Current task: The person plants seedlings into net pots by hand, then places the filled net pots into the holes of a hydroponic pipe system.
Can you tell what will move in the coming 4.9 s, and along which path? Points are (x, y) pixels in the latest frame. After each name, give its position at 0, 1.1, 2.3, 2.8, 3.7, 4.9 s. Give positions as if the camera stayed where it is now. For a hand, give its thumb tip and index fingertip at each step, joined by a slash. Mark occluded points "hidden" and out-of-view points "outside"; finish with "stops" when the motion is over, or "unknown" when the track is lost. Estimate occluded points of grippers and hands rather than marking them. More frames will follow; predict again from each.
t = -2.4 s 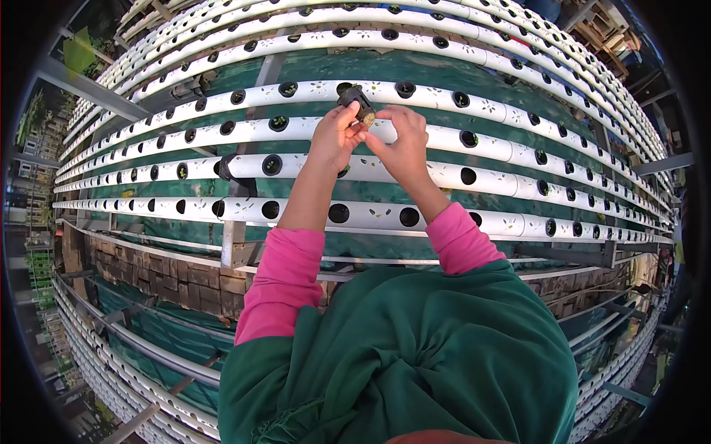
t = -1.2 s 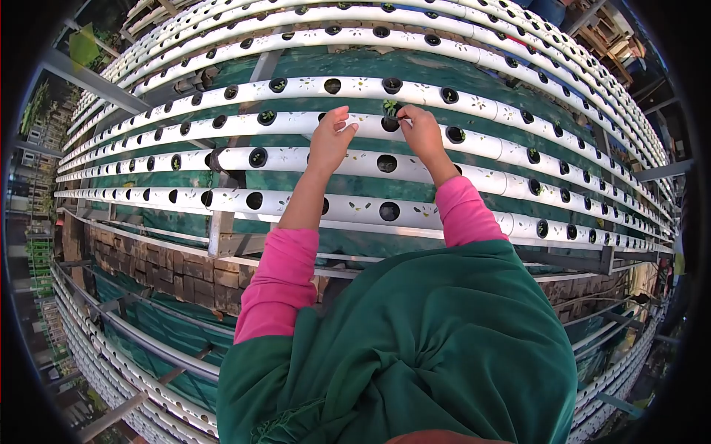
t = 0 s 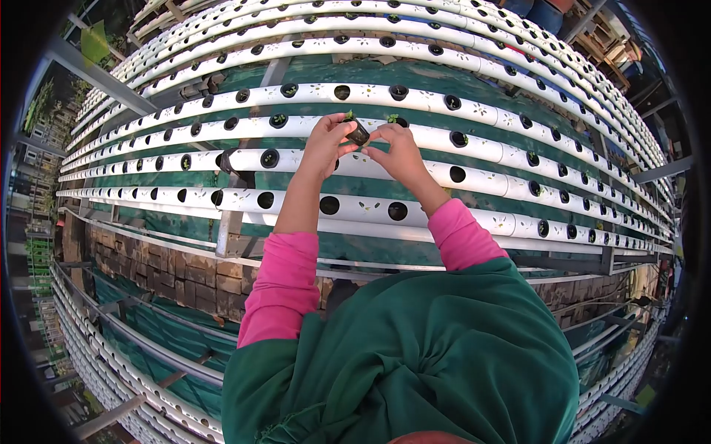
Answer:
black net pot with small seedling: (357, 133) (392, 156) (395, 165) stops
black net pot with small seedling: (269, 159) (269, 159) (269, 159) (269, 159) (269, 159) (250, 140)
left hand: (353, 122)/(347, 116) (400, 167)/(388, 146) (389, 177)/(383, 146) (272, 160)/(263, 140) (280, 171)/(262, 140) (261, 141)/(261, 135)
right hand: (368, 151)/(372, 140) (407, 169)/(401, 157) (401, 175)/(401, 150) (398, 151)/(413, 141) (391, 150)/(414, 144) (327, 131)/(338, 117)

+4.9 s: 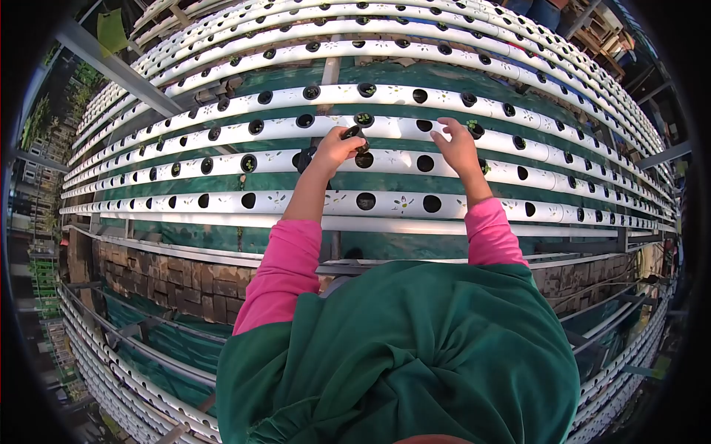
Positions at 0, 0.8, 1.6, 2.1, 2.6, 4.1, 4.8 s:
black net pot with small seedling: (354, 138) (368, 128) (425, 90) stops
black net pot with small seedling: (367, 90) (367, 90) (367, 90) (367, 90) (372, 77) (425, 100) (422, 109)
left hand: (365, 139)/(356, 133) (367, 119)/(367, 122) (374, 125)/(365, 107) (355, 126)/(347, 113) (346, 124)/(346, 114) (422, 104)/(420, 97) (425, 116)/(417, 106)
right hand: (434, 134)/(441, 121) (379, 140)/(382, 131) (428, 100)/(430, 94) (385, 99)/(384, 88) (377, 82)/(379, 80) (431, 118)/(432, 117) (444, 122)/(442, 107)

